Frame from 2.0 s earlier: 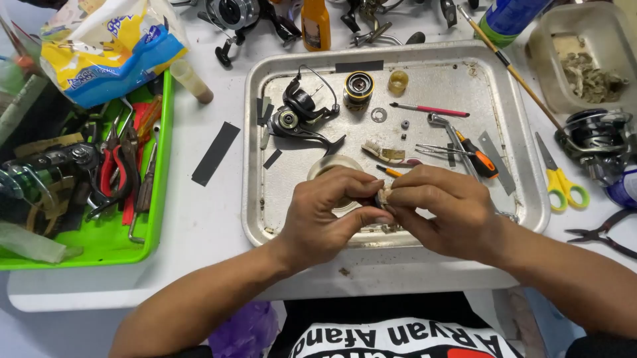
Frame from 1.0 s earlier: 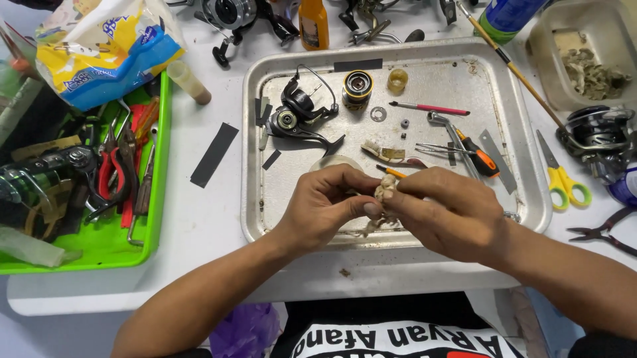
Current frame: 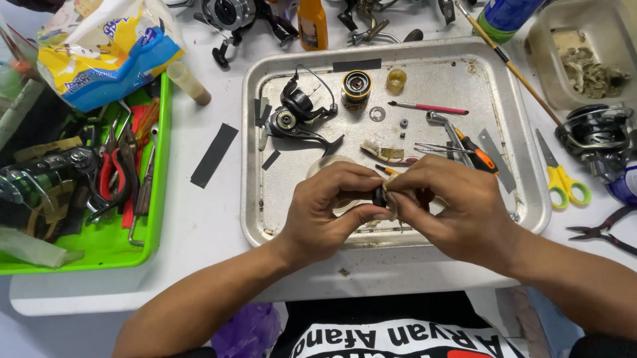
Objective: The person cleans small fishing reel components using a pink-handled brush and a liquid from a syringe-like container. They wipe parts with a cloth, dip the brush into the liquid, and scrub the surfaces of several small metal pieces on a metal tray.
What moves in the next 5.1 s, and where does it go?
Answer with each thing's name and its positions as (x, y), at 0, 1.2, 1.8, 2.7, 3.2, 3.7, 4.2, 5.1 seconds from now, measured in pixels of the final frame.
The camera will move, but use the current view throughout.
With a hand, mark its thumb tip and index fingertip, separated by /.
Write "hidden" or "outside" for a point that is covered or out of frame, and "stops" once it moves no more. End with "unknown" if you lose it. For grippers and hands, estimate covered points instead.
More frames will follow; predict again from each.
small round black reel knob: (380, 197) (380, 211) (376, 214) (378, 193) (391, 202) (384, 192) (386, 195) (366, 174)
crumpled stained cloth: (392, 199) (392, 201) (392, 201) (393, 187) (397, 207) (395, 190) (396, 185) (407, 182)
left hand: (383, 215)/(376, 187) (373, 207)/(381, 201) (376, 204)/(377, 207) (375, 206)/(377, 178) (391, 219)/(387, 198) (384, 211)/(383, 185) (384, 209)/(383, 195) (352, 179)/(367, 156)
right hand: (392, 195)/(392, 188) (392, 211)/(383, 208) (384, 219)/(389, 220) (389, 189)/(400, 180) (395, 200)/(410, 200) (393, 184)/(398, 176) (392, 189)/(401, 186) (405, 182)/(400, 166)

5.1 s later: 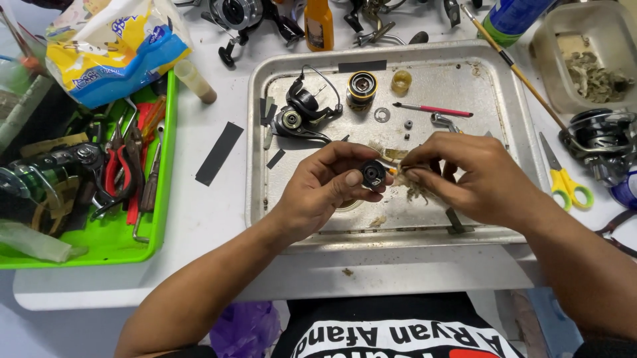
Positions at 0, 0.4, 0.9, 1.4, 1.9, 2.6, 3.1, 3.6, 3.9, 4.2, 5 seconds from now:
small round black reel knob: (372, 174) (386, 186) (336, 135) (202, 63) (157, 54) (204, 91) (222, 90) (237, 83) (340, 141) hidden hidden
crumpled stained cloth: (411, 183) (396, 184) (409, 188) (398, 199) stops
pink-handled brush: (433, 109) (433, 109) (433, 109) (433, 109) (432, 108) (443, 80) (450, 82) (457, 67) (472, 131) (470, 185) (399, 179)
translucent plastic grease tube: (195, 82) (195, 82) (195, 82) (195, 82) (195, 82) (195, 82) (185, 71) (192, 61) (315, 120) (342, 139) (355, 157)
left hand: (358, 179)/(373, 156) (383, 193)/(387, 175) (341, 154)/(333, 118) (209, 74)/(191, 48) (162, 59)/(152, 51) (211, 96)/(203, 86) (232, 93)/(219, 87) (253, 88)/(229, 72) (343, 141)/(326, 124) (360, 150)/(346, 146) (365, 167)/(359, 158)
right hand: (410, 182)/(405, 166) (388, 194)/(395, 185) (400, 186)/(398, 180) (462, 101)/(457, 107) (448, 108)/(447, 96) (458, 93)/(464, 91) (462, 102)/(465, 93) (485, 95)/(466, 95) (487, 244)/(476, 167) (497, 209)/(469, 190) (404, 203)/(402, 186)

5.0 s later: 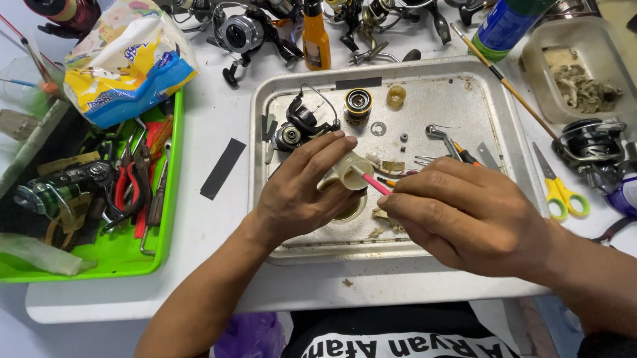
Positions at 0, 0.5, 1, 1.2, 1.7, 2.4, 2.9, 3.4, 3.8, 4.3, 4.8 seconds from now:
small round black reel knob: hidden hidden hidden (347, 177) (338, 187) (342, 200) (341, 192) (343, 180) stops
pink-handled brush: (386, 193) (388, 191) (411, 197) (455, 198) (422, 165) (406, 164) (422, 162) (417, 208) (417, 207) (427, 208) (418, 215)
translucent plastic grease tube: (346, 173) (349, 174) (340, 170) (317, 146) (312, 146) (315, 155) (315, 149) (315, 142) (315, 143) (320, 144) (321, 145)
left hand: (360, 181)/(354, 173) (363, 185)/(356, 175) (357, 183)/(349, 159) (351, 188)/(350, 159) (328, 203)/(349, 172) (335, 221)/(352, 184) (332, 210)/(351, 177) (335, 196)/(348, 166) (337, 199)/(348, 166) (340, 200)/(351, 168) (334, 194)/(351, 168)
right hand: (393, 216)/(390, 199) (404, 214)/(391, 198) (430, 213)/(412, 204) (482, 216)/(462, 202) (454, 162)/(442, 155) (433, 158)/(419, 152) (451, 165)/(436, 154) (434, 215)/(425, 210) (434, 216)/(428, 205) (428, 221)/(432, 198) (432, 224)/(424, 217)

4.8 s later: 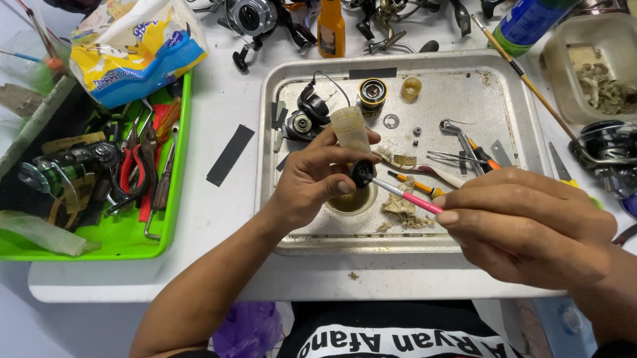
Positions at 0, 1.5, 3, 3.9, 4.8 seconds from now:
pink-handled brush: (438, 211) (438, 210) (439, 209) (453, 210) (450, 218)
translucent plastic grease tube: (350, 132) (353, 134) (358, 138) (358, 138) (362, 141)
left hand: (350, 185)/(368, 160) (353, 187)/(371, 161) (355, 190)/(375, 166) stops
right hand: (452, 221)/(445, 213) (450, 221)/(448, 214) (452, 218)/(446, 208) (454, 227)/(457, 202) (450, 234)/(450, 211)

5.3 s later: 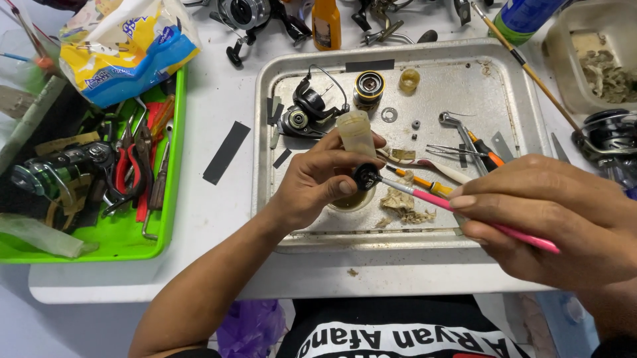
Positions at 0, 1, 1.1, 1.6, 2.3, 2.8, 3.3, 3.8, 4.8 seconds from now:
pink-handled brush: (459, 209) (445, 212) (441, 211) (438, 217) (440, 213) (434, 217) (434, 217) (446, 213) (439, 217)
left hand: (354, 184)/(376, 163) (349, 186)/(379, 174) stops
right hand: (462, 225)/(460, 200) (466, 225)/(450, 208) (462, 225)/(445, 206) (454, 226)/(442, 218) (453, 221)/(446, 212) (450, 232)/(436, 216) (446, 225)/(436, 217) (465, 228)/(449, 212) (450, 227)/(445, 210)

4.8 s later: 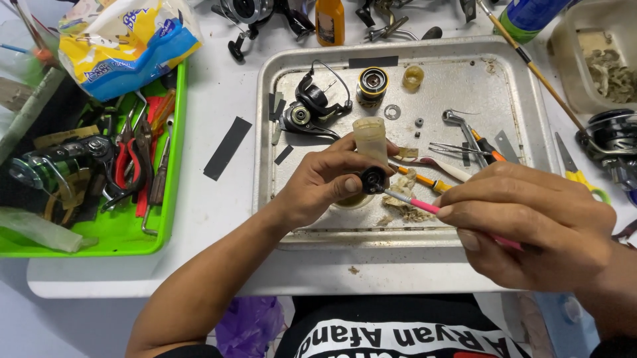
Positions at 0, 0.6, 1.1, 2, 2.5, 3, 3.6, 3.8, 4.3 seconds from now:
small round black reel knob: (373, 180) (374, 180) (374, 180) (374, 178) (359, 171) (365, 176) (385, 211) (386, 213) (360, 161)
pink-handled brush: (446, 215) (442, 213) (447, 215) (441, 208) (495, 80) (475, 143) (414, 104) (411, 100) (490, 12)
translucent plastic grease tube: (371, 141) (371, 141) (371, 141) (370, 140) (355, 132) (367, 142) (384, 173) (393, 170) (452, 80)
left hand: (359, 184)/(387, 172) (362, 184)/(387, 171) (363, 184)/(387, 171) (362, 183)/(387, 170) (348, 179)/(370, 163) (351, 179)/(379, 173) (382, 222)/(398, 201) (382, 227)/(397, 206) (355, 167)/(368, 150)
right hand: (457, 225)/(451, 209) (449, 216)/(443, 209) (456, 218)/(447, 209) (452, 216)/(440, 206) (506, 109)/(486, 93) (500, 184)/(471, 143) (398, 185)/(395, 135) (402, 181)/(395, 136) (459, 81)/(461, 31)

